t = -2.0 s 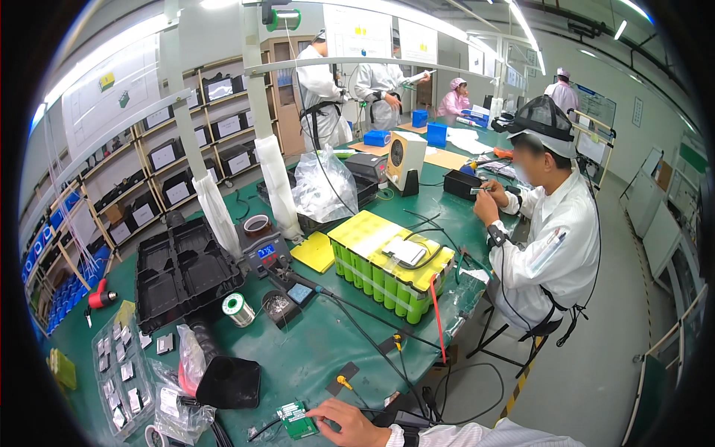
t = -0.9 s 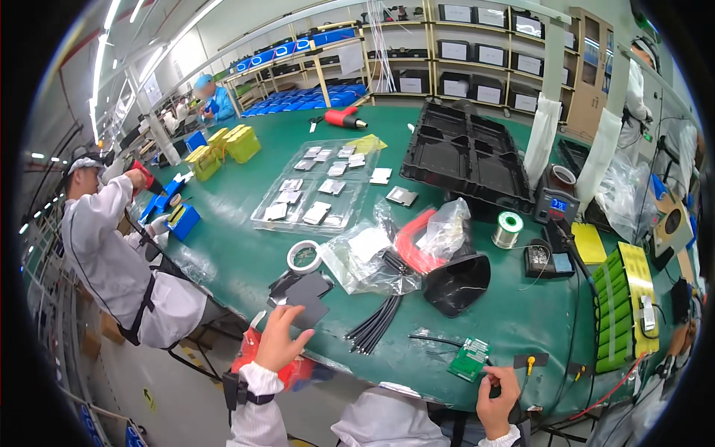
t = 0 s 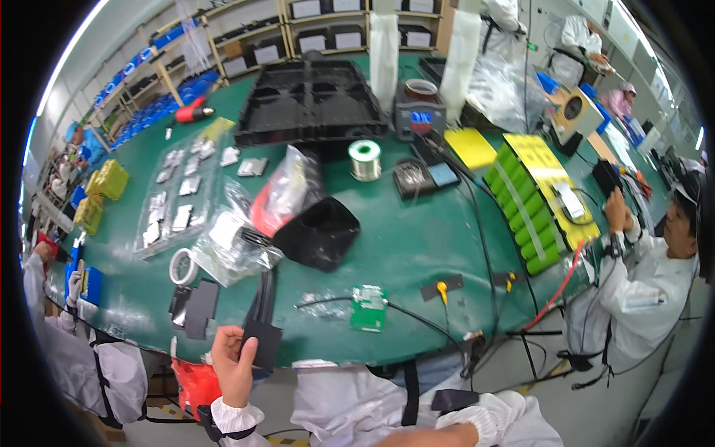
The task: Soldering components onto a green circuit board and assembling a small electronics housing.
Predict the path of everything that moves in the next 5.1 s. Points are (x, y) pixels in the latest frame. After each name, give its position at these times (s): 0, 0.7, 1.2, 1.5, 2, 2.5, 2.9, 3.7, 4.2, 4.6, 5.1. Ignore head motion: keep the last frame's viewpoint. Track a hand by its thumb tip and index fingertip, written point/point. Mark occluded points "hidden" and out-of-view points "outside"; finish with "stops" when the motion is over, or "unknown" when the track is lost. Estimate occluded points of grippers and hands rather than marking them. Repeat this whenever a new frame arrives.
dark gray square insulating sheet: (260, 344) (366, 305) (372, 311) stops
left hand: (253, 340)/(243, 333) (366, 305)/(347, 285) (375, 326)/(365, 306) (380, 336)/(370, 311) (371, 347)/(358, 329) (323, 380)/(317, 375) (343, 366)/(335, 360) (309, 316)/(303, 310) (306, 306)/(301, 302) (297, 320)/(293, 315) (288, 367)/(296, 378)
right hand: outside (427, 428)/(400, 425) (449, 312)/(445, 289) (412, 321)/(411, 292) (403, 320)/(398, 296) (423, 388)/(417, 381) (427, 372)/(435, 349) (435, 389)/(460, 386) (434, 387)/(460, 376) (431, 391)/(462, 377) (374, 411)/(372, 379)

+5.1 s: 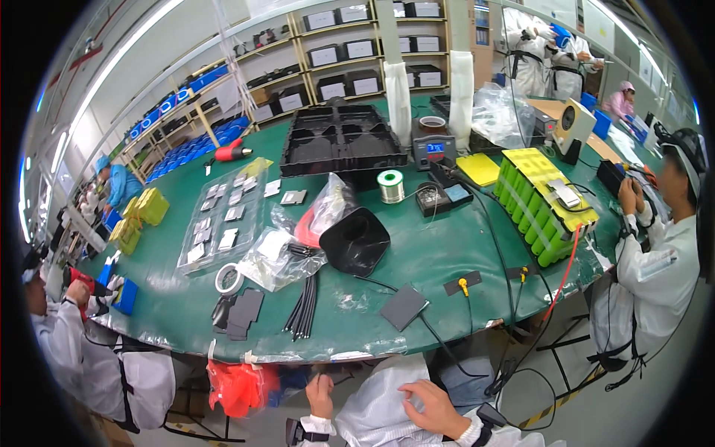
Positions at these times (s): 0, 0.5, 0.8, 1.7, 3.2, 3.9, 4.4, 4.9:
dark gray square insulating sheet: (403, 307) (403, 307) (403, 307) (410, 316) (406, 317) (406, 317) (394, 313) (375, 311)
black and red corded electric screwdriver: hidden (346, 427) (480, 414) (581, 286) (511, 285) (508, 290) (499, 311) (481, 333)
left hand: (323, 376)/(330, 388) outside (362, 351)/(359, 335) (413, 337)/(405, 316) (309, 343)/(310, 338) (413, 355)/(409, 333) (394, 336)/(387, 313) (372, 337)/(364, 312)
right hand: (406, 414)/(404, 381) (348, 419)/(339, 406) (426, 416)/(431, 411) (598, 301)/(598, 265) (525, 317)/(503, 256) (487, 315)/(495, 255) (476, 336)/(483, 288) (469, 358)/(468, 317)

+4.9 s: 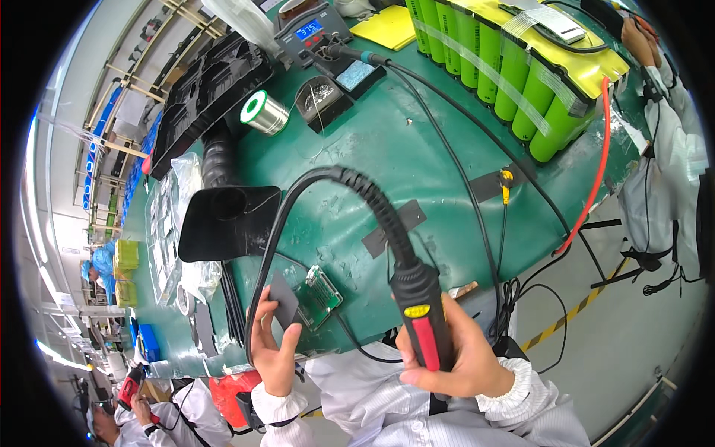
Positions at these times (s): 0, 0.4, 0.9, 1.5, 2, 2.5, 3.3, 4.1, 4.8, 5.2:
dark gray square insulating sheet: (284, 302) (292, 311) (315, 305) (295, 311) stops
black and red corded electric screwdriver: (425, 330) (426, 329) (419, 291) (413, 289) (394, 290) (420, 291) (520, 336) hidden outside (514, 422)
left hand: (301, 329)/(276, 304) (317, 334)/(287, 313) (347, 341)/(320, 315) (367, 367)/(333, 329) (187, 298)/(185, 291) (199, 285)/(199, 282) (172, 300)/(173, 289) (319, 394)/(305, 381) (347, 388)/(346, 374) (352, 394)/(334, 372)
right hand: (402, 381)/(401, 301) (401, 379)/(394, 297) (394, 340)/(400, 251) (398, 319)/(400, 260) (379, 323)/(381, 239) (399, 313)/(409, 225) (525, 381)/(528, 166) unknown

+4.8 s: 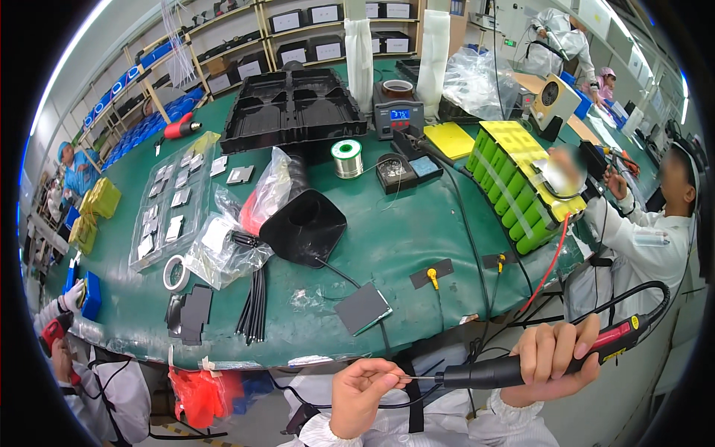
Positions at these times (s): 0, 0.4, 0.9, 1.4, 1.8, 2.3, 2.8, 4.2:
dark gray square insulating sheet: (362, 308) (362, 308) (367, 308) (368, 311) (370, 310) (369, 312) (329, 332) (297, 326)
black and red corded electric screwdriver: (542, 358) (534, 347) (534, 313) (516, 292) (507, 287) (520, 295) (526, 301) (531, 317)
left hand: (390, 377)/(391, 365) (397, 380)/(389, 359) (380, 329)/(374, 306) (377, 334)/(371, 312) (380, 334)/(372, 310) (379, 335)/(369, 307) (319, 322)/(311, 307) (292, 335)/(284, 323)
right hand: (599, 355)/(580, 349) (595, 329)/(577, 329) (587, 297)/(569, 295) (562, 279)/(547, 277) (549, 274)/(541, 274) (560, 277)/(551, 282) (571, 286)/(557, 286) (574, 298)/(561, 297)

